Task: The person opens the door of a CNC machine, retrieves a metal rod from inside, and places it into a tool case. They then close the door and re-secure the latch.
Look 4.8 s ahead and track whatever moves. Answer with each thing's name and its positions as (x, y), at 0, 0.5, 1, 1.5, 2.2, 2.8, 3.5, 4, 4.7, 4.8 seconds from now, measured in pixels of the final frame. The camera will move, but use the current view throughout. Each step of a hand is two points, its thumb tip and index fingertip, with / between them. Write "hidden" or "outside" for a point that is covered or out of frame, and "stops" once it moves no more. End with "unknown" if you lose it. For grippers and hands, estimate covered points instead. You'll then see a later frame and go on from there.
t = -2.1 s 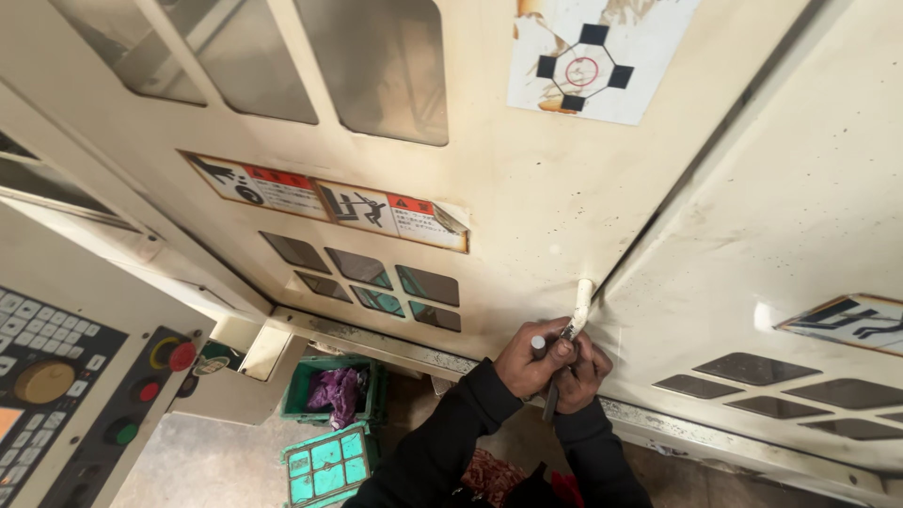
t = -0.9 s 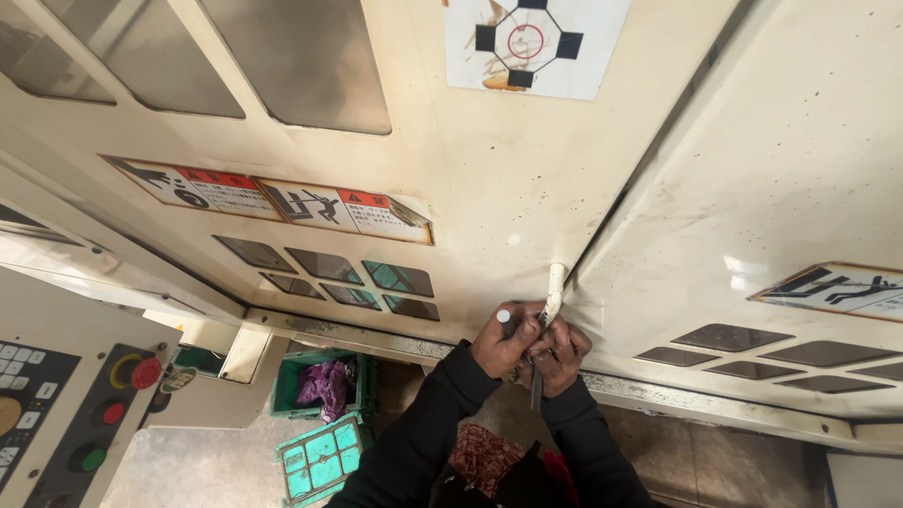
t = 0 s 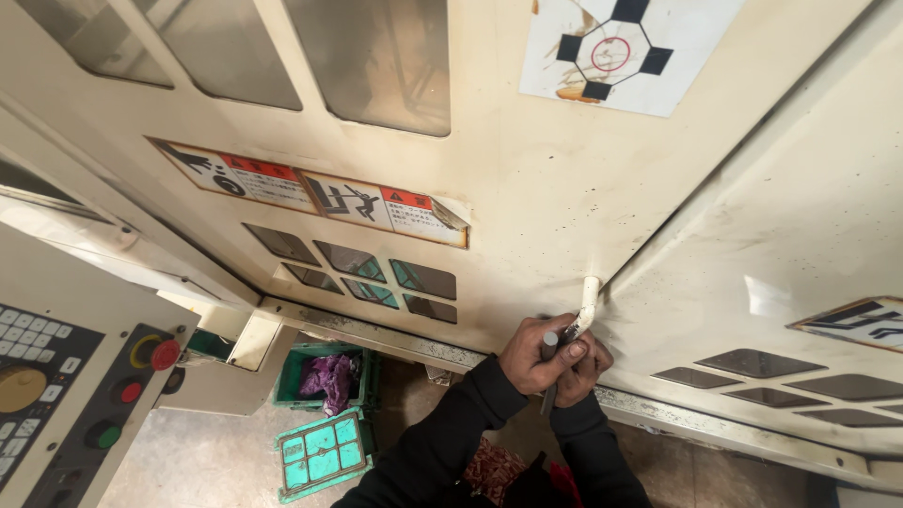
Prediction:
right hand: (549, 339)/(568, 323) (549, 338)/(563, 327) (549, 340)/(557, 333) (549, 339)/(559, 331) (544, 340)/(554, 329) (542, 339)/(555, 329) (543, 339)/(551, 332) stops

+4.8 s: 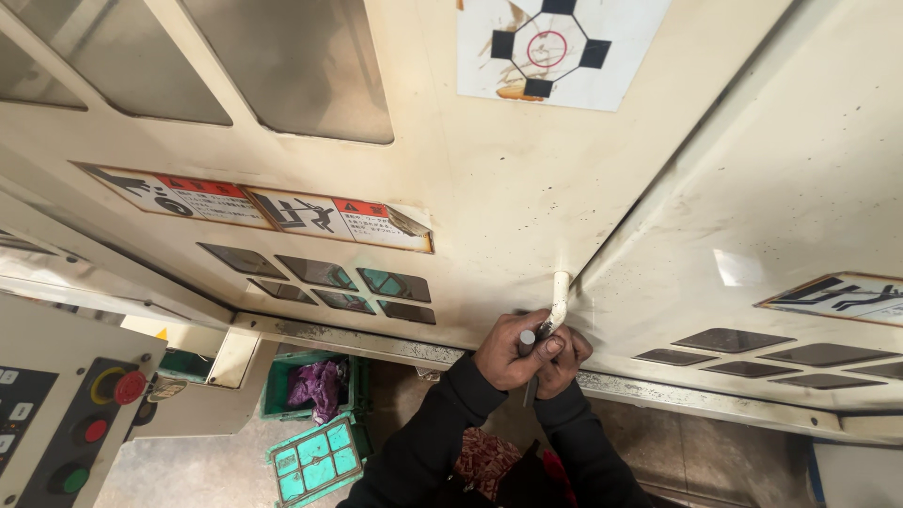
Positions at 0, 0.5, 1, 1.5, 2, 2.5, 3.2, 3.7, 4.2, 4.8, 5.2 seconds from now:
left hand: (560, 342)/(565, 338) (561, 343)/(572, 324) (562, 339)/(571, 327) (562, 341)/(574, 322) (565, 341)/(576, 320) (571, 340)/(580, 331) (570, 337)/(577, 319) (568, 338)/(568, 337) (568, 335)/(567, 334) stops
right hand: (522, 336)/(531, 328) (525, 330)/(534, 331) (522, 332)/(529, 324) (525, 327)/(532, 319) (531, 328)/(541, 319) (539, 321)/(559, 306) (543, 313)/(565, 301) (535, 322)/(551, 305) (533, 320)/(537, 309) stops

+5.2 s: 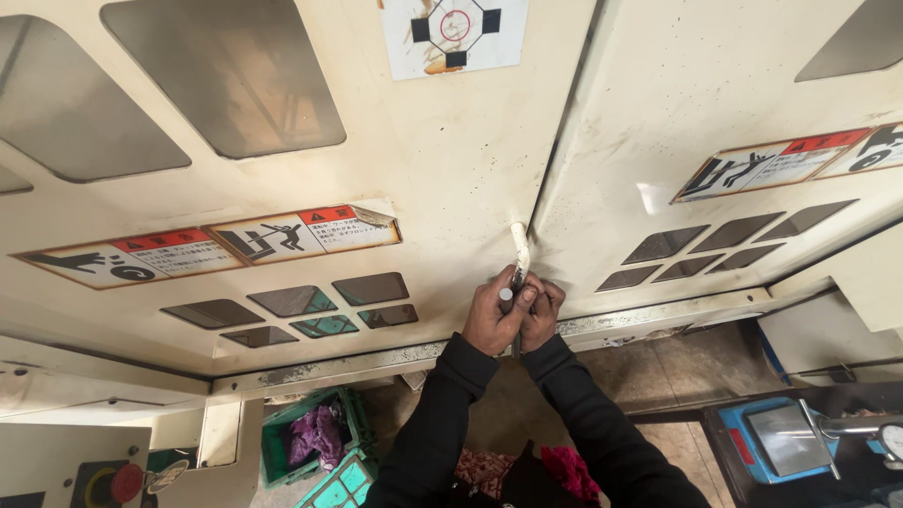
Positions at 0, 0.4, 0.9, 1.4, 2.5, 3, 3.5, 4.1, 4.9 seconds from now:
left hand: (536, 287)/(536, 283) (535, 288)/(536, 285) (537, 287)/(538, 283) (541, 286)/(541, 284) (541, 286)/(541, 282) (541, 287)/(542, 285) (540, 284)/(542, 281) (540, 286)/(542, 278) (530, 301)/(531, 301)
right hand: (501, 287)/(504, 273) (501, 289)/(503, 273) (504, 287)/(509, 271) (509, 280)/(521, 260) (507, 285)/(510, 274) (509, 282)/(524, 260) (507, 282)/(516, 266) (510, 284)/(515, 270) (507, 302)/(517, 279)

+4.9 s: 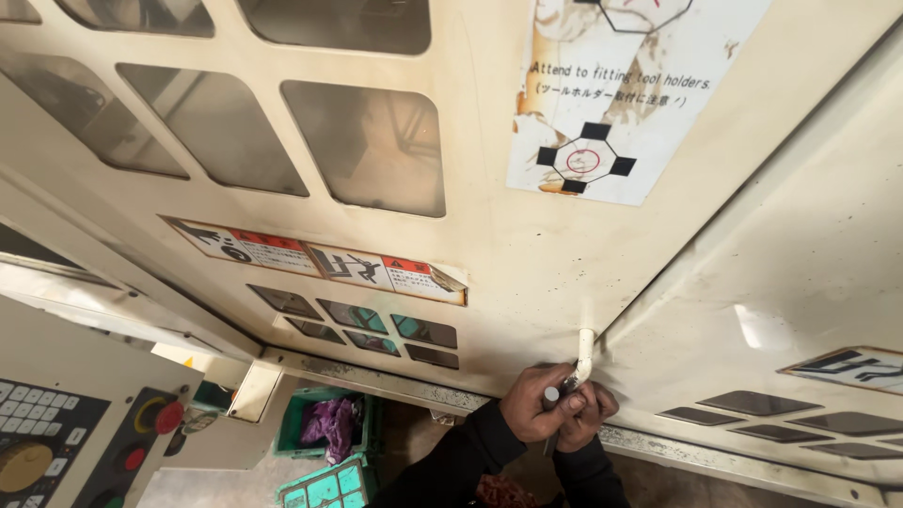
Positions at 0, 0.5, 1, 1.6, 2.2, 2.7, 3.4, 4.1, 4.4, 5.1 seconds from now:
left hand: (583, 399)/(584, 396) (581, 395)/(583, 392) (583, 390)/(585, 388) (581, 391)/(585, 387) (580, 385)/(582, 381) stops
right hand: (559, 383)/(578, 363) (542, 382)/(559, 369) (541, 376)/(558, 362) (537, 379)/(548, 370) (536, 375)/(547, 369) (532, 377)/(539, 371) stops

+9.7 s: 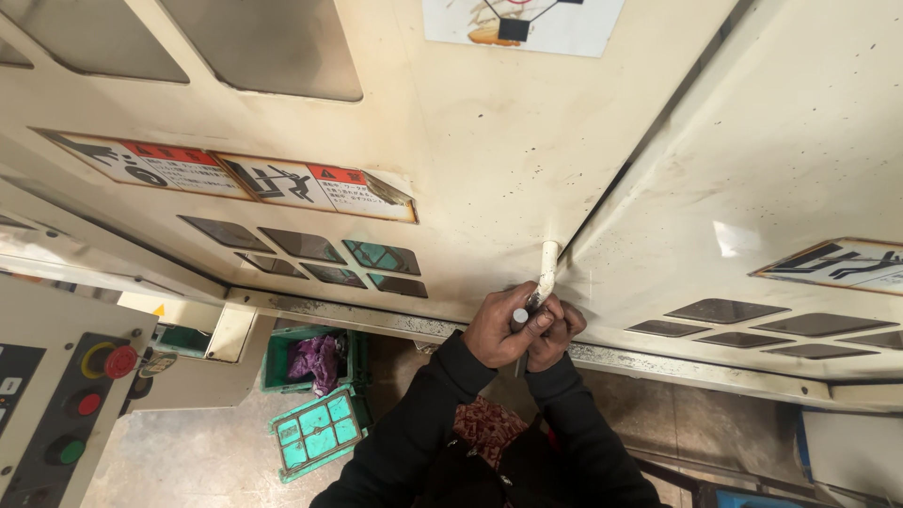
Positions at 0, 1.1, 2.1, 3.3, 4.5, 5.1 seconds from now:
short steel rod: (518, 320) (504, 302) (502, 295) (509, 298) (509, 302) (505, 306)
steel rod: (521, 361) (516, 356) (586, 355) (557, 333) (556, 339) (553, 342)
left hand: (552, 317)/(556, 311) (533, 305)/(552, 305) (535, 295)/(551, 299) (542, 299)/(556, 299) (541, 304)/(553, 308) (537, 311)/(548, 312)
right hand: (514, 305)/(527, 297) (506, 313)/(513, 300) (595, 351)/(559, 324) (539, 314)/(522, 325) (537, 317)/(527, 334) (532, 320)/(523, 339)

